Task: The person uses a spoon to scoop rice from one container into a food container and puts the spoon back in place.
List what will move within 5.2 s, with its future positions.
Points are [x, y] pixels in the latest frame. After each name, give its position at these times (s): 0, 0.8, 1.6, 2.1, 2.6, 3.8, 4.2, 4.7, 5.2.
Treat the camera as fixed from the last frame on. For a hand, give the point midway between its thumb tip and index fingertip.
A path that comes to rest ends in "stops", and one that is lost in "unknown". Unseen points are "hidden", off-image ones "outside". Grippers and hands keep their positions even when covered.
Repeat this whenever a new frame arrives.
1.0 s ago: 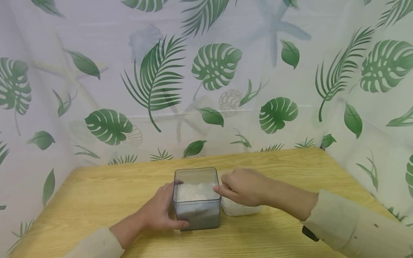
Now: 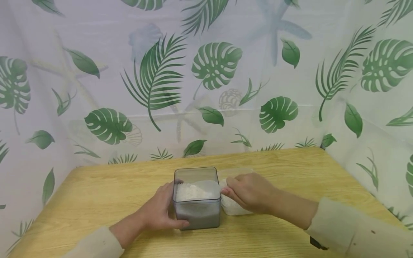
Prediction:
translucent plastic scoop spoon: [209, 188] [221, 176] [261, 174] [264, 181] stops
right hand: [234, 187] [249, 178] [284, 177] [287, 185] [288, 186] [284, 181] [283, 181] stops

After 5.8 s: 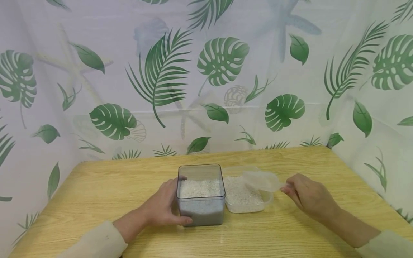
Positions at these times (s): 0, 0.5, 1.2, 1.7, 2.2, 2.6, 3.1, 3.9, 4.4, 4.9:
translucent plastic scoop spoon: [267, 181] [265, 182] [264, 182] [263, 170] [231, 171] [212, 181] [198, 180] [201, 187] [204, 188] [205, 185]
right hand: [286, 183] [286, 186] [285, 187] [285, 176] [257, 171] [233, 175] [216, 171] [217, 177] [220, 177] [224, 177]

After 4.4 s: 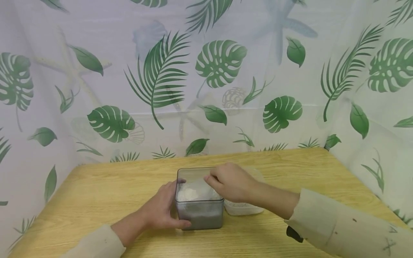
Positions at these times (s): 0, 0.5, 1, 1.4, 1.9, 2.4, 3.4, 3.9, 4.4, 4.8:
translucent plastic scoop spoon: [202, 189] [203, 186] [203, 184] [205, 183] [213, 174] [242, 167] [254, 177] [250, 181] stops
right hand: [218, 178] [222, 178] [222, 177] [227, 176] [237, 169] [261, 166] [269, 180] [267, 182] stops

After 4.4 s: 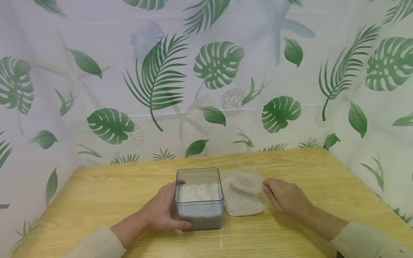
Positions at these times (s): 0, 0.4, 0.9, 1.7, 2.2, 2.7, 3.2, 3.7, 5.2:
translucent plastic scoop spoon: [249, 182] [249, 182] [248, 183] [248, 184] [248, 183] [248, 183] [249, 183] [250, 172] [214, 172]
right hand: [265, 181] [265, 183] [265, 184] [265, 183] [265, 184] [265, 183] [265, 182] [267, 177] [235, 172]

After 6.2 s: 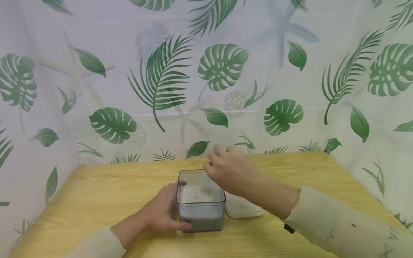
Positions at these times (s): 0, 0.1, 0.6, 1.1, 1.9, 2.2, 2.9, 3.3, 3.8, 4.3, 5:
translucent plastic scoop spoon: [209, 180] [208, 183] [207, 190] [207, 192] [206, 192] [207, 190] [207, 187] [213, 180] [236, 172] [255, 174] [252, 180]
right hand: [222, 165] [221, 168] [219, 179] [221, 181] [223, 183] [226, 182] [230, 178] [237, 172] [257, 169] [273, 172] [266, 178]

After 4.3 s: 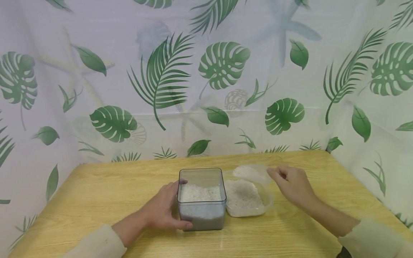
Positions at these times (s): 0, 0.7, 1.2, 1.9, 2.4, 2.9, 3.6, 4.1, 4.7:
translucent plastic scoop spoon: [256, 173] [252, 179] [251, 178] [252, 177] [252, 180] stops
right hand: [274, 172] [267, 178] [266, 176] [267, 174] [267, 171] [263, 169] [268, 174] stops

